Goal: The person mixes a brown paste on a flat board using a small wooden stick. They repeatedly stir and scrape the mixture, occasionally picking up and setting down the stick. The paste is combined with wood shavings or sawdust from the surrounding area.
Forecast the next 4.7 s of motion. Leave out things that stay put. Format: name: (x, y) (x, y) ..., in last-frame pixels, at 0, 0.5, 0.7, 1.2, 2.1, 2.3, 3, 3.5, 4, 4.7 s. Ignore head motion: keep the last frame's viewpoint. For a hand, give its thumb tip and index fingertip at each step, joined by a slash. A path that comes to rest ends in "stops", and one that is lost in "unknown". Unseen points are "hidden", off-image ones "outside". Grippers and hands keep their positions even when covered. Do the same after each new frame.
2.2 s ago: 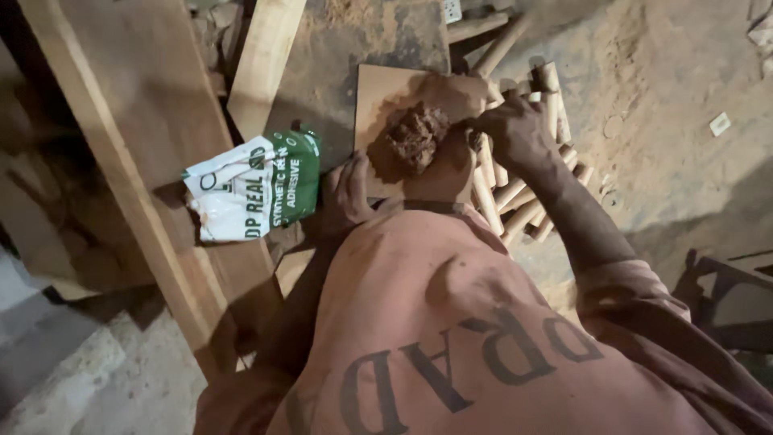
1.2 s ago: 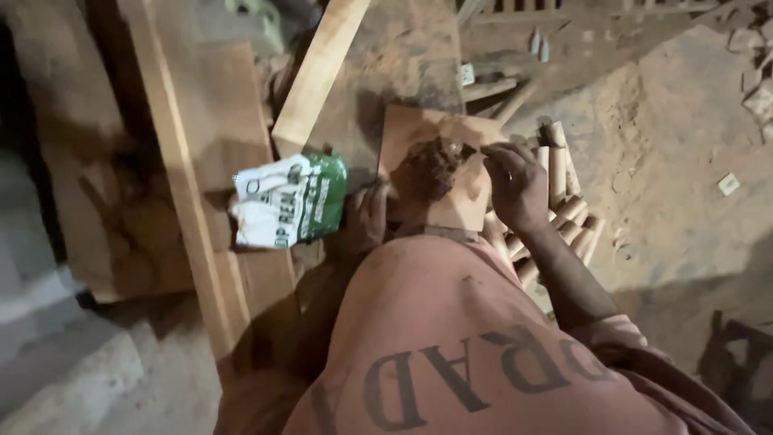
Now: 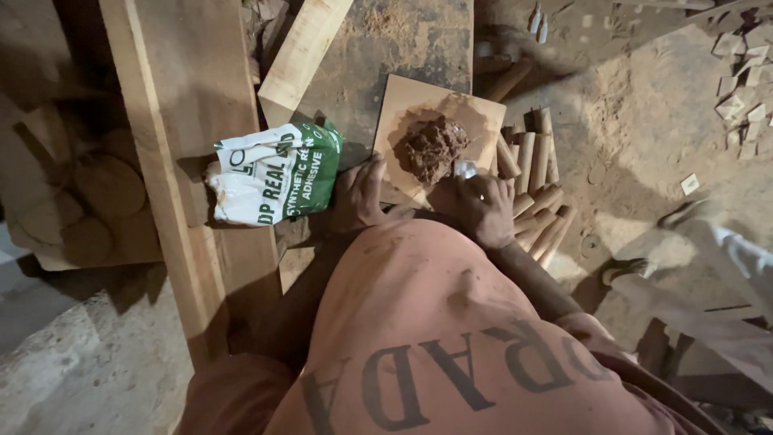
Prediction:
square wooden mixing board: (435, 145) (438, 149) (444, 142) (445, 137) (425, 130) (435, 122) (445, 125) (446, 130) (445, 124) (451, 129)
small dark flat scraper: (465, 170) (492, 167) (488, 154) (453, 183) (502, 113) (487, 101) (523, 137) (527, 148) (510, 144) (382, 129)
lump of brown paste: (432, 146) (437, 148) (444, 141) (447, 136) (432, 129) (430, 117) (437, 123) stops
left hand: (413, 204)/(380, 157) (414, 203)/(389, 161) (413, 206)/(402, 157) (409, 203)/(398, 165) (403, 179)/(397, 134) (400, 173)/(387, 104) (405, 189)/(383, 154) (403, 190)/(384, 152) (403, 187)/(383, 149) (401, 183)/(385, 163)
right hand: (461, 205)/(457, 180) (510, 177)/(500, 168) (506, 157)/(499, 148) (477, 186)/(458, 182) (502, 125)/(494, 117) (496, 100)/(496, 96) (531, 142)/(532, 133) (540, 145)/(539, 139) (525, 146)/(523, 138) (407, 114)/(412, 116)

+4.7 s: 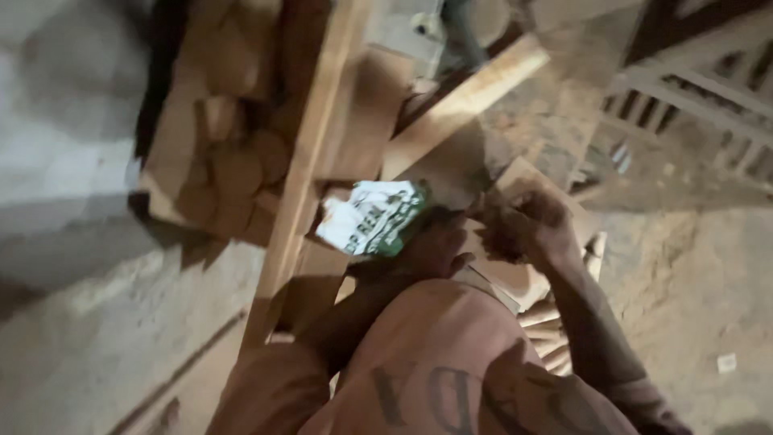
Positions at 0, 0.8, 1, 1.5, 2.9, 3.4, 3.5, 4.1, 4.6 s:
small dark flat scraper: (478, 211) (583, 246) (565, 250) (560, 252) (577, 250) (584, 256) (560, 256) (568, 251) (582, 279)
left hand: (469, 258)/(461, 235) (475, 258)/(473, 225) (473, 259)/(472, 227) (473, 252)/(470, 219) stops
right hand: (507, 209)/(509, 211) (579, 261)/(588, 253) (551, 269)/(573, 248) (540, 279)/(557, 259) (586, 267)/(597, 252) (585, 279)/(593, 273) (564, 268)/(570, 270) (570, 270)/(574, 271) (593, 290)/(594, 287)

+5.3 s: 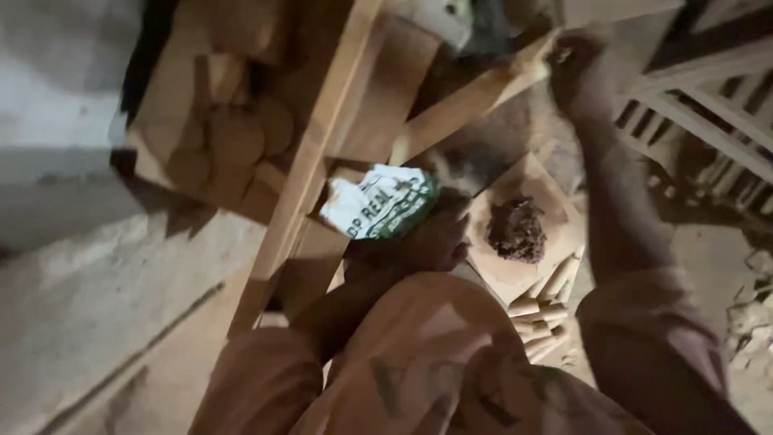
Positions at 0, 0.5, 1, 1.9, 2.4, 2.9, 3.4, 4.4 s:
square wooden mixing board: (524, 227) (524, 227) (524, 227) (522, 229) (523, 222) (525, 227) (525, 227) (493, 253)
small dark flat scraper: (512, 218) (469, 168) stops
round wooden disc: hidden hidden (622, 119) (571, 288) (542, 248) (534, 239) (534, 237) (499, 262)
lump of brown paste: (516, 230) (516, 230) (516, 230) (517, 228) (510, 212) hidden hidden hidden
left hand: (468, 250)/(468, 217) (481, 244)/(476, 214) (468, 254)/(466, 228) (468, 251)/(468, 220) (451, 233)/(464, 221) (460, 236)/(471, 219) (457, 236)/(472, 217) (438, 297)/(436, 274)
right hand: (535, 72)/(539, 68) (514, 10)/outside (664, 114)/(672, 98) (564, 289)/(583, 283) (507, 257)/(531, 242) (513, 257)/(519, 245) (515, 256)/(518, 243) (520, 311)/(531, 301)

